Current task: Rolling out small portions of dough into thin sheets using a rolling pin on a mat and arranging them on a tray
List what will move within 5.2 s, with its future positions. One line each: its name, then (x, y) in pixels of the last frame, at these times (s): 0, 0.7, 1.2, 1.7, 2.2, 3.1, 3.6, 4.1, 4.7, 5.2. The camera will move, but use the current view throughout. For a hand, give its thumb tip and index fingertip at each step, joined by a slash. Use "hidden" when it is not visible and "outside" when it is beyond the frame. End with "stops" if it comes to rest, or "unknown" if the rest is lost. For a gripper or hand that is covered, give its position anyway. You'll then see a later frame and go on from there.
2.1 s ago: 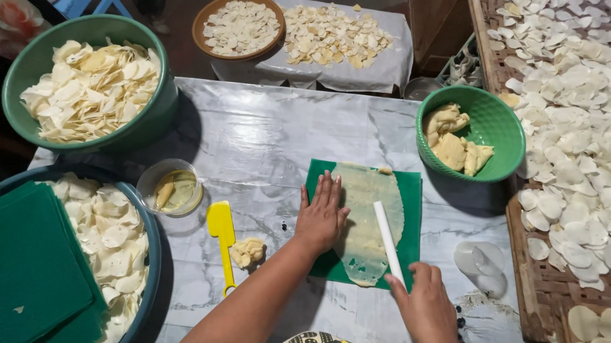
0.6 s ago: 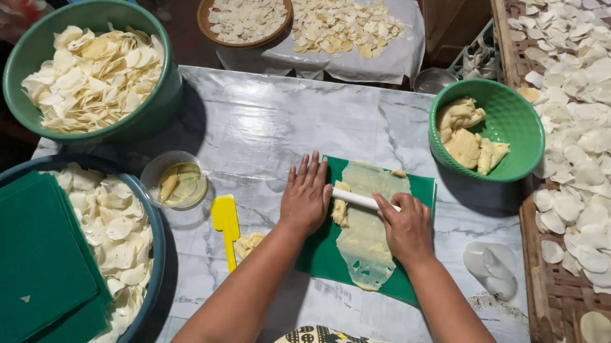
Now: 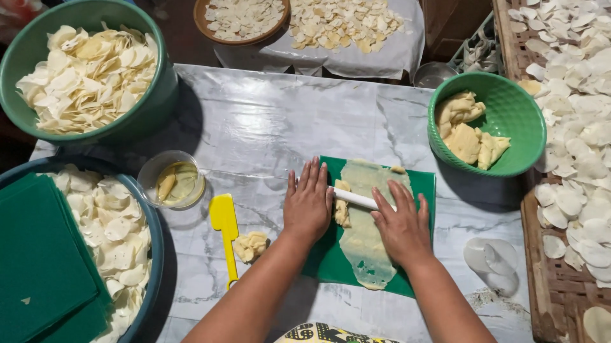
white rolling pin: (349, 197) (368, 203) (363, 202) (362, 190) (360, 190) (357, 207) (365, 211) (360, 208) (361, 218) (365, 227)
left hand: (333, 187)/(324, 162) (335, 198)/(320, 170) (333, 192)/(326, 171) (326, 179)/(317, 160) (329, 166)/(320, 142) (331, 176)/(319, 151) (332, 184)/(320, 157) (332, 178)/(319, 154) (332, 191)/(322, 162) (331, 194)/(321, 166)
right hand: (374, 210)/(374, 189) (376, 215)/(373, 200) (377, 213)/(374, 199) (374, 198)/(369, 178) (360, 183)/(364, 161) (355, 208)/(363, 182) (367, 221)/(364, 203) (368, 216)/(364, 202) (357, 230)/(373, 198) (378, 239)/(369, 222)

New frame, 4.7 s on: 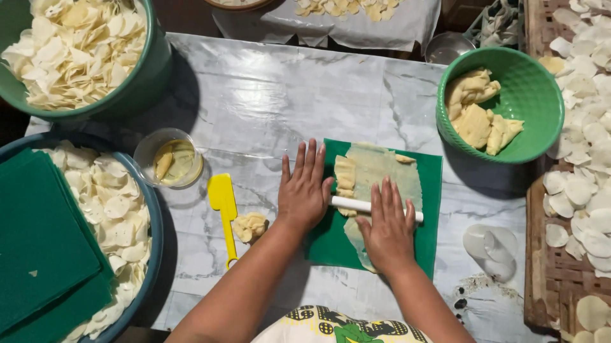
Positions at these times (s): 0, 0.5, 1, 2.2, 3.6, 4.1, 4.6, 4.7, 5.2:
white rolling pin: (361, 206) (364, 215) (357, 222) (354, 215) (343, 192) (342, 203) (345, 186) (347, 184) (349, 183)
thin dough sheet: (378, 202) (377, 206) (377, 204) (375, 205) (371, 206) (373, 210) (373, 215) (374, 212) (373, 210)
left hand: (332, 178)/(323, 148) (331, 181)/(321, 151) (326, 196)/(320, 166) (330, 196)/(324, 168) (328, 178)/(322, 150) (324, 199)/(321, 169) (329, 177)/(326, 149) (329, 173)/(325, 148) (328, 155)/(320, 133)
right hand: (356, 217)/(374, 186) (377, 227)/(368, 210) (363, 236)/(368, 211) (362, 217)/(383, 190) (356, 209)/(371, 178) (366, 221)/(367, 198) (362, 203)/(366, 174) (358, 199)/(369, 169) (369, 172)/(375, 154)

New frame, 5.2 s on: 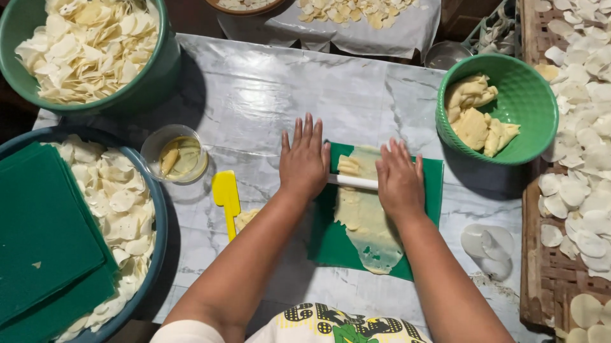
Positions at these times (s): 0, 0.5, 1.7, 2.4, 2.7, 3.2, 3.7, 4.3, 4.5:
white rolling pin: (351, 181) (351, 195) (350, 215) (344, 242) (343, 203) (343, 189) (346, 155) stops
left hand: (331, 153)/(323, 131) (330, 177)/(322, 151) (326, 182)/(316, 149) (311, 239)/(316, 229) (327, 204)/(324, 185) (335, 228)/(315, 196) (335, 235)/(320, 204) stops
right hand: (371, 170)/(376, 154) (368, 196)/(381, 172) (378, 192)/(391, 172) (382, 253)/(376, 239) (372, 222)/(372, 199) (344, 199)/(359, 168) (321, 127)/(335, 103) (327, 129)/(345, 103) (326, 128)/(349, 99)

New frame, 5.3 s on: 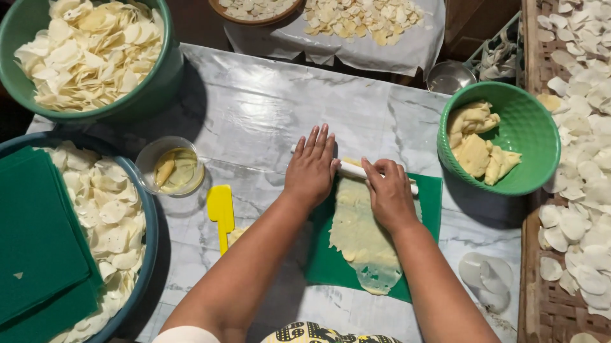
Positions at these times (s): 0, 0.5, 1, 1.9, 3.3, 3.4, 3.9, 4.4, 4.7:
white rolling pin: (354, 170) (355, 175) (355, 162) (352, 197) (342, 229) (341, 235) (342, 241) (331, 280) (354, 235)
left hand: (339, 160)/(332, 136) (335, 169)/(331, 141) (340, 133)/(331, 110) (322, 169)/(310, 143) (330, 201)/(320, 171) (323, 217)/(316, 187) (326, 208)/(317, 178) (293, 275)/(301, 256) (321, 233)/(330, 224)
right hand: (365, 182)/(362, 161) (353, 190)/(372, 159) (354, 148)/(374, 126) (364, 193)/(388, 167) (363, 216)/(382, 192) (357, 235)/(376, 210) (364, 224)/(378, 200) (363, 302)/(359, 278) (399, 261)/(390, 242)

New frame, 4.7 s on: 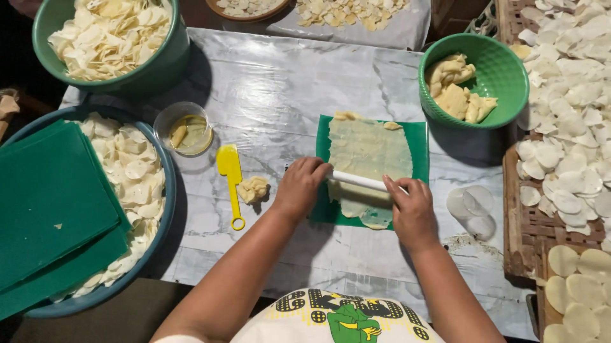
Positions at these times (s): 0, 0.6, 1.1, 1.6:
white rolling pin: (351, 179) (355, 199) (383, 196) (357, 159)
left hand: (321, 178)/(329, 170) (334, 178)/(327, 151) (332, 214)/(313, 173) (327, 212)/(317, 183)
right hand: (395, 201)/(384, 182) (379, 189)/(380, 164) (410, 237)/(410, 223) (391, 174)/(388, 164)

